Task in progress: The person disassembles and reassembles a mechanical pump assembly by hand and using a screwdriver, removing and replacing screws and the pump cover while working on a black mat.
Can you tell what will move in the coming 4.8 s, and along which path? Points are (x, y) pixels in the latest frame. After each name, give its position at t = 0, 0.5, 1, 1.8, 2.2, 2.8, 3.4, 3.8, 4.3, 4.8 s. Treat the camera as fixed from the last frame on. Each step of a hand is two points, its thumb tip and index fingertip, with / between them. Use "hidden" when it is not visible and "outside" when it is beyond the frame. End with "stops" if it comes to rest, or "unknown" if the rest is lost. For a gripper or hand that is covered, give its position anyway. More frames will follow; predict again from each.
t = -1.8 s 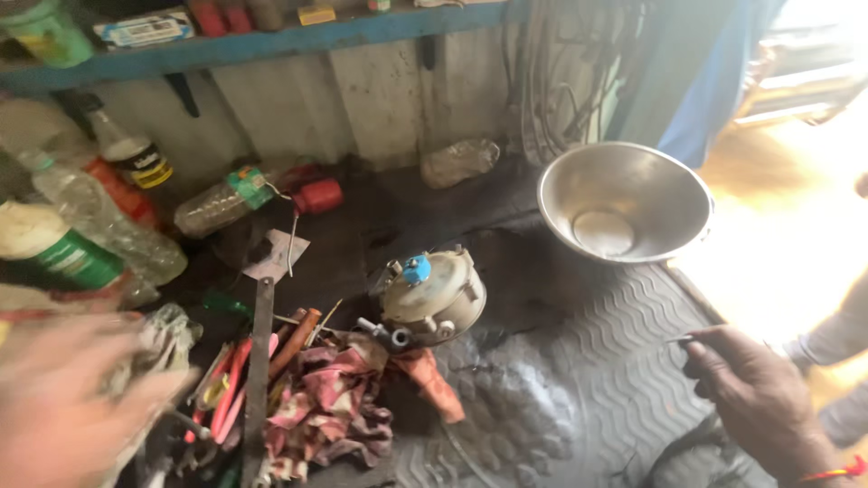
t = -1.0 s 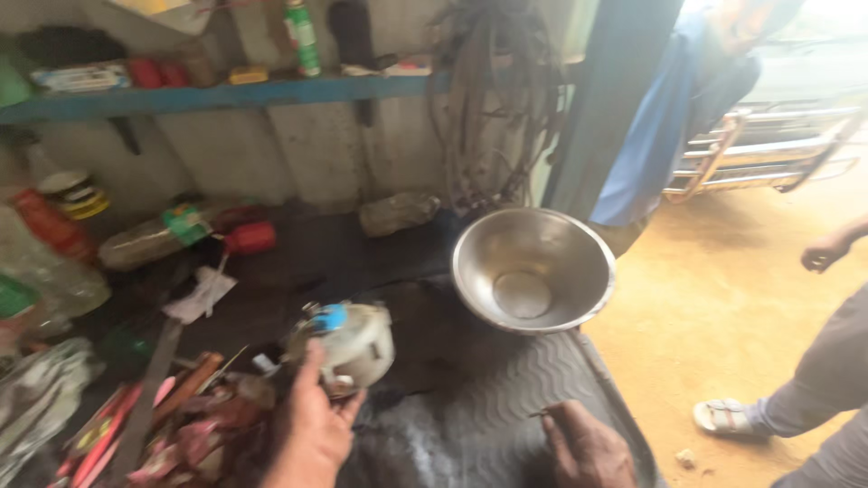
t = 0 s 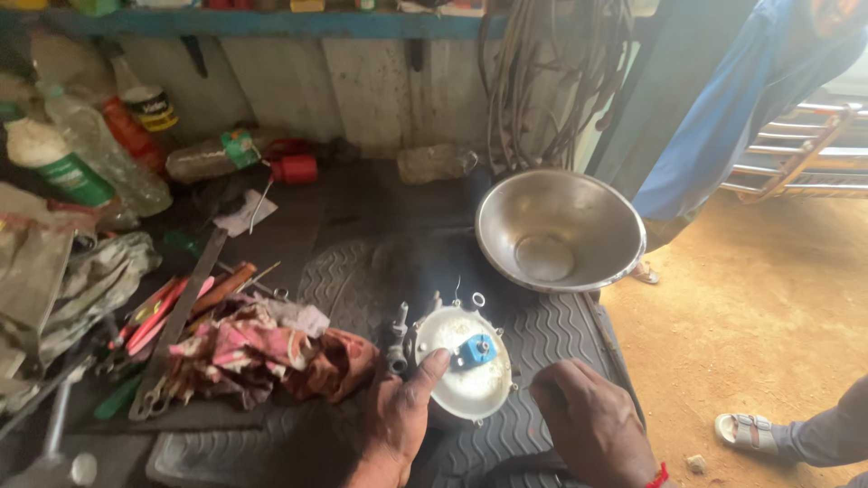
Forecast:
round metal pump assembly with blue solenoid: (458, 362) (429, 372) (393, 378) (379, 380) (389, 385) (400, 404) (413, 390) (405, 392) (355, 385) (384, 357)
left hand: (440, 351)/(428, 332) (443, 368)/(435, 339) (446, 412)/(409, 363) (424, 403)/(422, 359) (424, 385)/(417, 355) (421, 387)/(414, 345) (427, 383)/(418, 335) (429, 371)/(423, 361) (396, 319)/(391, 335) (414, 318)/(408, 321)
right hand: (538, 389)/(543, 388) (530, 395)/(539, 393) (517, 375)/(529, 381) (508, 400)/(517, 398) (542, 401)/(544, 403) (552, 381)/(544, 356) (548, 389)/(544, 364) (537, 405)/(541, 380) (524, 370)/(521, 355) (553, 415)/(548, 386)

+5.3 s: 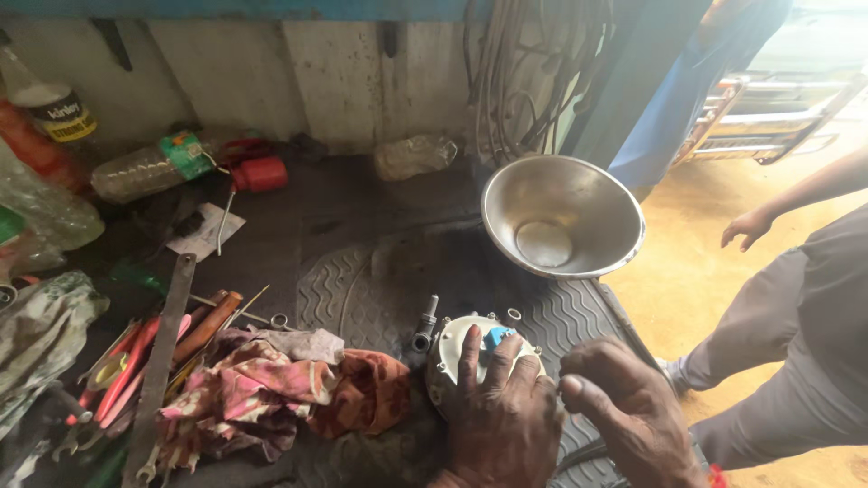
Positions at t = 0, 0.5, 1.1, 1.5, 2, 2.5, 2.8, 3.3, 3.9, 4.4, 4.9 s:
round metal pump assembly with blue solenoid: (480, 361) (508, 357) (531, 356) (523, 368) (516, 369) (514, 374) (519, 376) (509, 357) (510, 353) (509, 361) (508, 360)
thin metal hex key driver: hidden hidden (558, 362) (555, 367) (554, 375) (545, 367) (551, 352) (574, 297) (562, 327) (557, 338) hidden
left hand: (566, 412)/(545, 382) (571, 405)/(551, 394) (573, 398)/(567, 388) (569, 385)/(538, 388) (573, 397)/(556, 395) (555, 394)/(539, 398) (571, 385)/(542, 388) (555, 391)/(524, 385) (551, 392)/(544, 376) (562, 403)/(552, 397) (569, 410)/(553, 392)
right hand: (575, 377)/(566, 371) (581, 382)/(569, 373) (578, 366)/(570, 374) (587, 359)/(565, 329) (578, 346)/(556, 354) (569, 328)/(547, 305) (562, 369)/(539, 325) (573, 295)/(564, 265) (566, 315)/(556, 288) (558, 315)/(556, 292) (556, 323)/(556, 325)

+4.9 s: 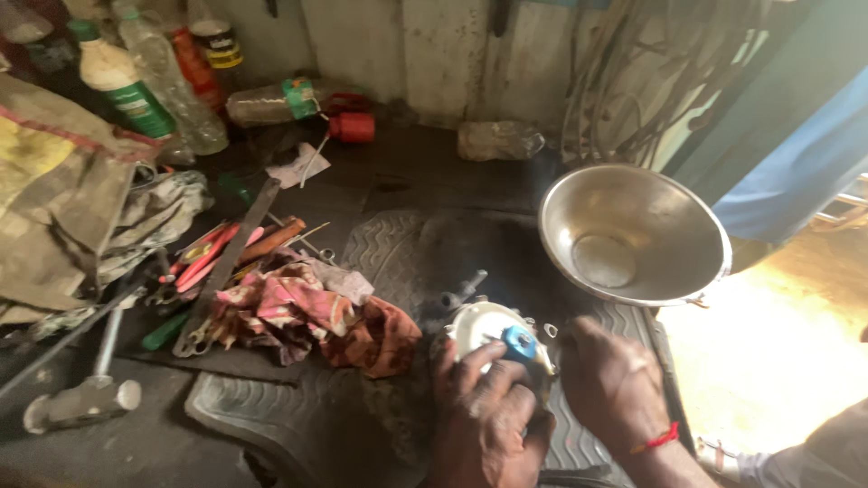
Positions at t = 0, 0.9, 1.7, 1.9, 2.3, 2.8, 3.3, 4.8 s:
round metal pump assembly with blue solenoid: (496, 350) (469, 335) (482, 353) (491, 345) (474, 353) (474, 353) (449, 354) (467, 338)
thin metal hex key driver: hidden hidden hidden (476, 342) (474, 368) (463, 365) (450, 363) hidden
left hand: (548, 424)/(535, 399) (514, 396)/(494, 362) (432, 351)/(438, 339) (467, 369)/(471, 351) (472, 385)/(480, 365) (465, 385)/(462, 358) (457, 380)/(419, 314) (467, 363)/(454, 356)
right hand: (568, 337)/(570, 341) (545, 344)/(542, 339) (540, 315)/(515, 292) (519, 313)/(494, 298) (517, 334)/(491, 322) (473, 343)/(461, 308) (463, 350)/(451, 323) (515, 326)/(499, 302)

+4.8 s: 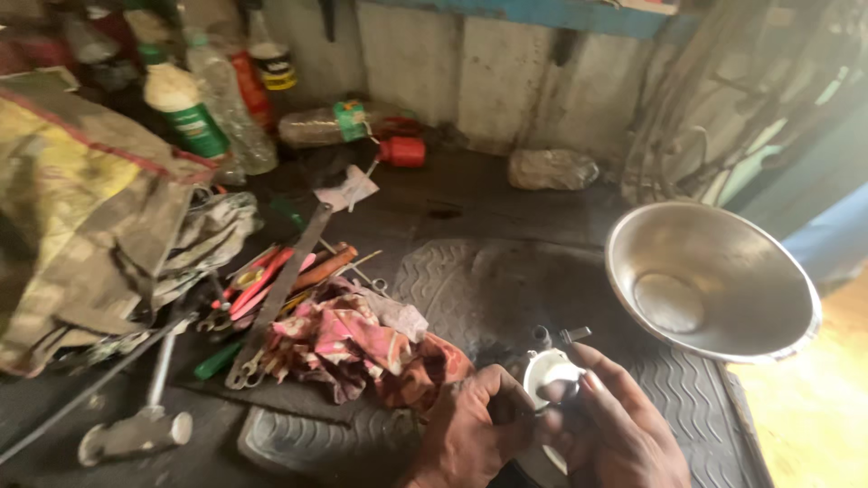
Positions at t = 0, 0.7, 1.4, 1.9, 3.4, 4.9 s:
round metal pump assembly with blue solenoid: (549, 401) (549, 409) (577, 421) (588, 425) (602, 417) (579, 421)
thin metal hex key driver: hidden (567, 418) (659, 419) (644, 412) (653, 423) (642, 423)
left hand: (547, 429)/(528, 416) (542, 448)/(540, 426) (529, 448)/(515, 434) (539, 450)/(529, 437) (544, 432)/(549, 411) (517, 437)/(517, 416)
right hand: (594, 386)/(572, 356) (586, 392)/(577, 373) (685, 404)/(700, 370) (671, 408)/(684, 384) (704, 422)/(694, 397) (655, 437)/(651, 412)

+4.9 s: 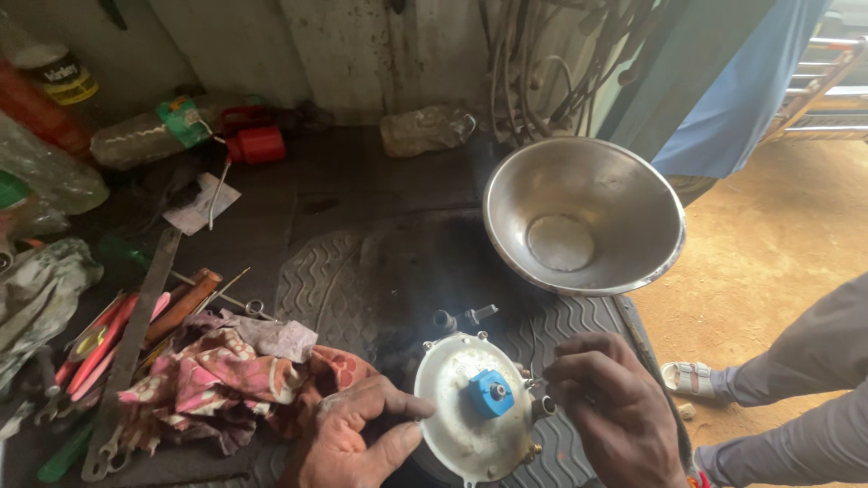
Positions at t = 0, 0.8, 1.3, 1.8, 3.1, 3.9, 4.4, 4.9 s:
round metal pump assembly with blue solenoid: (473, 407) (477, 406) (477, 415) (501, 430) (502, 429) (478, 424) (470, 432) (474, 418)
thin metal hex key driver: (541, 382) (561, 371) (538, 380) (547, 376) (555, 393) (540, 379) (545, 386) (601, 364)
left hand: (418, 439)/(417, 414) (441, 407)/(417, 405) (539, 482)/(525, 477) (544, 475)/(530, 476) (554, 482)/(538, 473) (537, 472)/(528, 463) (534, 469)/(523, 463) (545, 452)/(524, 433)
right hand: (554, 393)/(548, 369) (585, 365)/(576, 339) (555, 378)/(542, 360) (576, 335)/(556, 322) (571, 370)/(550, 357) (563, 322)/(552, 317) (566, 363)/(552, 337) (634, 350)/(626, 333)

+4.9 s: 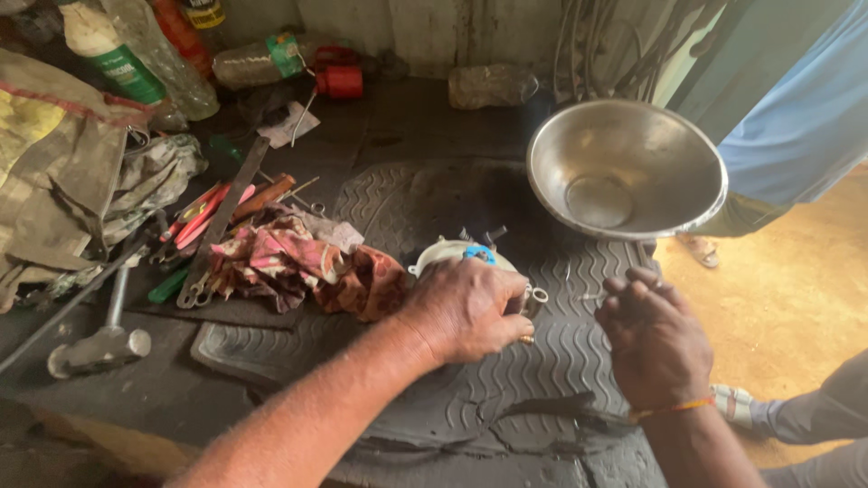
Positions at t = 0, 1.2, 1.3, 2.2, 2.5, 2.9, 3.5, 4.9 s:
round metal pump assembly with blue solenoid: (468, 282) (479, 313) (474, 299) (465, 293) (476, 294) stops
thin metal hex key driver: (601, 296) hidden hidden (551, 302) (571, 299) (598, 279) hidden hidden
thin bent wire: (534, 271) (534, 271) (534, 271) (534, 271) (534, 271) (534, 271) (534, 271) (593, 194)
small metal screw: (587, 297) hidden hidden (537, 310) (555, 307) (584, 283) hidden hidden
left hand: (525, 331)/(512, 318) (459, 389)/(425, 377) (455, 365)/(426, 342) (476, 346)/(457, 355) (433, 378)/(436, 394) (573, 295)/(550, 276) (560, 234)/(559, 249) (588, 167)/(592, 155)
right hand: (634, 285)/(631, 271) (594, 301)/(586, 292) (595, 293)/(589, 281) (576, 281)/(572, 272) (601, 280)/(593, 267) (638, 253)/(625, 236) (608, 217)/(591, 194) (600, 298)/(593, 287)

